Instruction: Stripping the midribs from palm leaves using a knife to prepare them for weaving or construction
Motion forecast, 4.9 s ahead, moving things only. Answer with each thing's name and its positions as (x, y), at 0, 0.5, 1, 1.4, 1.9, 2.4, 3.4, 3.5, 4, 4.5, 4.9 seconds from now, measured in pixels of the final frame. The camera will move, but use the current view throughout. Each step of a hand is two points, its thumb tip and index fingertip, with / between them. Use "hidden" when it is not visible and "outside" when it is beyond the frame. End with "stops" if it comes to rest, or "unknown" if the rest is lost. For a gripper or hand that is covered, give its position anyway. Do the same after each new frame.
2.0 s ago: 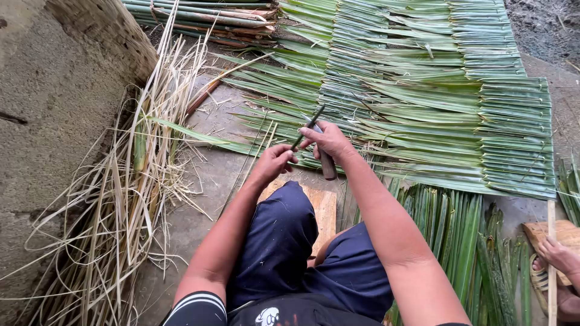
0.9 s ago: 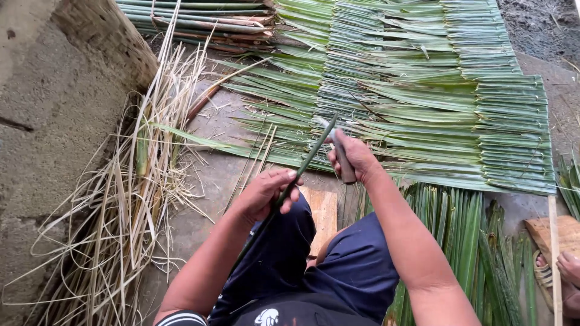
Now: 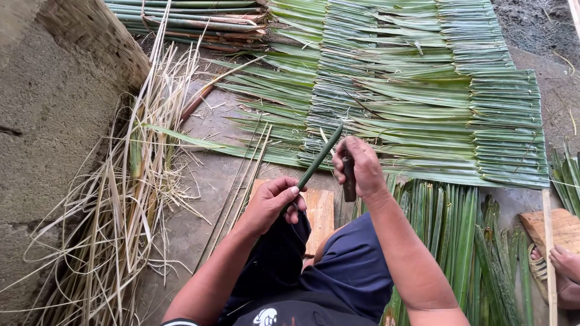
knife with wooden handle: (349, 172) (368, 148) (371, 147) (373, 148) (375, 161) (383, 162) (370, 163) (368, 159) (370, 163) (365, 163) (347, 172)
long palm midrib stalk: (292, 195) (304, 207) (309, 212) (312, 214) (318, 219) (320, 220) (313, 218) (313, 215) (317, 212) (320, 205) (323, 190)
left hand: (297, 189)/(304, 189) (307, 205)/(313, 207) (312, 210)/(319, 214) (316, 213)/(321, 216) (322, 221)/(327, 225) (322, 221)/(326, 226) (317, 219)/(321, 223) (316, 215)/(320, 219) (316, 220)/(322, 229) (314, 215)/(321, 221) (314, 202)/(321, 214)
right hand: (348, 137)/(338, 150) (347, 156)/(353, 157) (347, 158)/(351, 161) (351, 154)/(352, 160) (361, 165)/(362, 173) (360, 166)/(366, 173) (355, 172)/(345, 179) (364, 170)/(345, 183) (387, 162)/(348, 176) (367, 163)/(345, 175) (320, 190)/(326, 183)

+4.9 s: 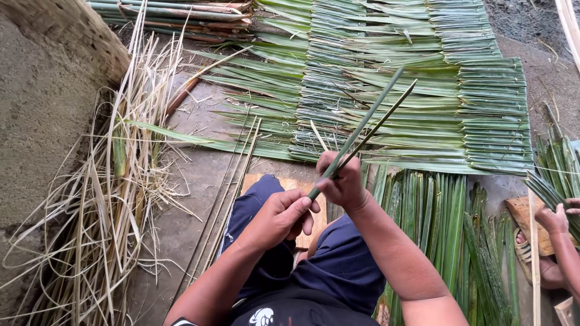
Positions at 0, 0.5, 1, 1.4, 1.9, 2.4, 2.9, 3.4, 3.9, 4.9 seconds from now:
knife with wooden handle: (343, 168) (350, 154) (338, 152) (300, 162) (335, 135) (319, 149) (308, 151) (340, 127) (319, 147) (335, 151)
long palm midrib stalk: (319, 187) (325, 176) (323, 174) (307, 158) (326, 153) (322, 151) (322, 134) (357, 107) (343, 112) (353, 101)
left hand: (310, 200)/(317, 212) (297, 215)/(301, 226) (302, 208)/(304, 223) (290, 189)/(293, 203) (286, 215)/(291, 230) (293, 200)/(299, 215) (287, 198)/(297, 209) (276, 223)/(285, 232) (280, 210)/(288, 223) (269, 229)/(282, 238)
right hand: (315, 188)/(321, 180) (365, 129)/(338, 153) (324, 152)/(320, 164) (287, 179)/(308, 176) (327, 144)/(326, 154) (312, 151)/(317, 176) (307, 149)/(308, 182) (330, 135)/(330, 150) (308, 154)/(318, 169) (334, 129)/(327, 154)

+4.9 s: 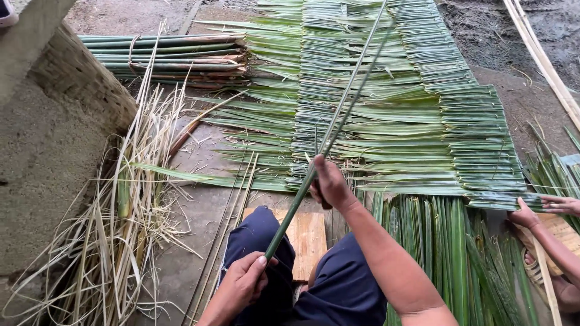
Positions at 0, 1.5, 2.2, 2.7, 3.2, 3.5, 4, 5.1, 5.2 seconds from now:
knife with wooden handle: (321, 179) (317, 147) (313, 172) (302, 169) (318, 156) (307, 160) (298, 178) (307, 167) (307, 166)
long palm midrib stalk: (333, 134) (328, 125) (327, 122) (327, 106) (336, 111) (329, 116) (319, 121) (336, 134) (336, 134)
left hand: (264, 258)/(277, 267) (266, 243)/(275, 246) (282, 224)/(293, 224) (289, 205)/(297, 208) (301, 237)/(293, 220) (296, 228)/(291, 211) (302, 217)/(293, 204) (310, 268)/(301, 249) (307, 255)/(305, 246)
right hand: (318, 160)/(315, 183) (310, 152)/(316, 167) (303, 160)/(310, 193) (288, 172)/(303, 188) (309, 158)/(321, 175) (302, 163)/(311, 185) (292, 174)/(307, 200) (303, 170)/(316, 191) (303, 169)/(313, 188)

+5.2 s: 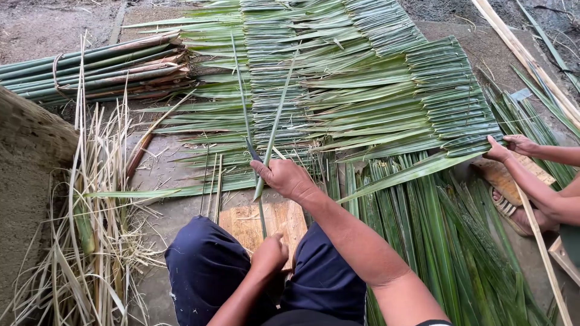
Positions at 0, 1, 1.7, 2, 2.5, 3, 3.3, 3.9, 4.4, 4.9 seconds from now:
knife with wooden handle: (256, 158) (261, 190) (281, 213) (292, 267) (305, 150) (300, 117) (308, 139) (295, 195) (298, 187) (317, 153)
long palm midrib stalk: (278, 120) (281, 125) (244, 121) (231, 115) (283, 138) (288, 117) (286, 107) (266, 119) (271, 124) (275, 148)
left hand: (283, 244)/(282, 236) (270, 145)/(289, 144) (241, 110)/(248, 99) (229, 98)/(232, 89) (279, 155)/(284, 145) (275, 228)/(288, 218) (263, 209)/(275, 205) (256, 177)/(266, 177) (262, 179)/(273, 179) (255, 221)/(264, 222)
right hand: (252, 163)/(269, 179) (257, 185)/(263, 209) (300, 182)/(265, 220) (271, 253)/(266, 252) (283, 145)/(290, 143) (281, 115)/(284, 113) (298, 127)/(300, 130) (279, 183)/(263, 170) (281, 170)/(270, 161) (300, 126)/(294, 119)

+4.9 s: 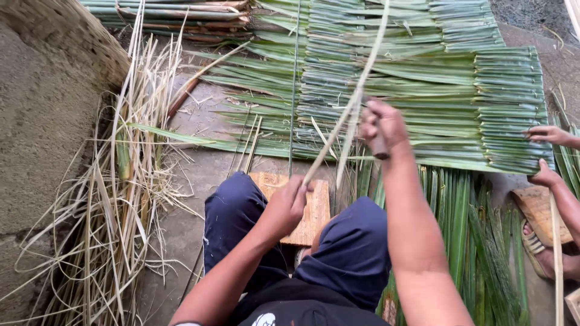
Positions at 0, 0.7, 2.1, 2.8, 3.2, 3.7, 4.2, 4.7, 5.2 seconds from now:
knife with wooden handle: (378, 136) (355, 158) (347, 119) (309, 145) (316, 137) (390, 98) (462, 70) (345, 152) (293, 195)
long palm midrib stalk: (343, 120) (343, 118) (290, 137) (285, 131) (279, 135) (281, 172) (288, 185) (222, 146) (248, 141)
pale curling peeled strip: hidden hidden hidden hidden hidden hidden (318, 172) (263, 203) (248, 192)
left hand: (303, 188)/(311, 190) (294, 192)/(303, 195) (202, 257)/(212, 247) (277, 145)/(284, 155) (249, 186)/(258, 197) (202, 263)/(203, 279) (172, 294)/(168, 309) (182, 230)/(190, 240) (215, 212)/(224, 220)
right hand: (368, 104)/(363, 94) (339, 136)/(327, 131) (339, 84)/(327, 82) (297, 120)/(291, 119) (299, 110)/(292, 107) (380, 64)/(368, 61) (461, 44)/(449, 27) (327, 125)/(319, 118) (263, 182)/(259, 178)

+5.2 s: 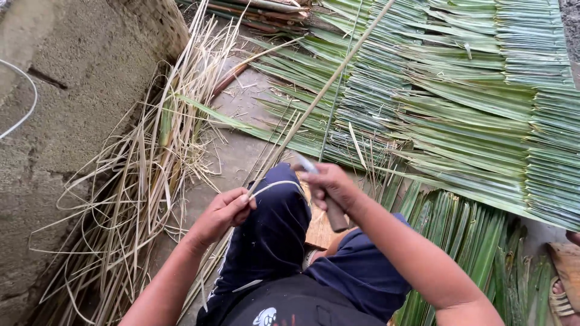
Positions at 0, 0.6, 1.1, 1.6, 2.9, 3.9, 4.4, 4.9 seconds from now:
knife with wooden handle: (326, 196) (404, 175) (417, 172) (362, 174) (377, 156) (372, 155) (375, 154) (376, 159)
long palm midrib stalk: (293, 133) (230, 145) (251, 172) hidden (251, 143) (245, 136) (245, 146) (248, 137)
pale curling peeled strip: (283, 183) (326, 141) (417, 130) (320, 159) hidden hidden hidden hidden
left hand: (247, 196)/(254, 205) (210, 198)/(218, 200) (217, 235)/(217, 229) (302, 167)/(295, 132) (236, 207)/(235, 204) (239, 213)/(235, 210) (230, 237)/(227, 232) (227, 207)/(225, 207)
right hand: (300, 176)/(296, 172) (408, 148)/(402, 157) (421, 148)/(411, 155) (345, 163)/(344, 166) (367, 141)/(363, 136) (360, 146)/(358, 140) (362, 149)/(360, 140) (364, 152)/(362, 144)

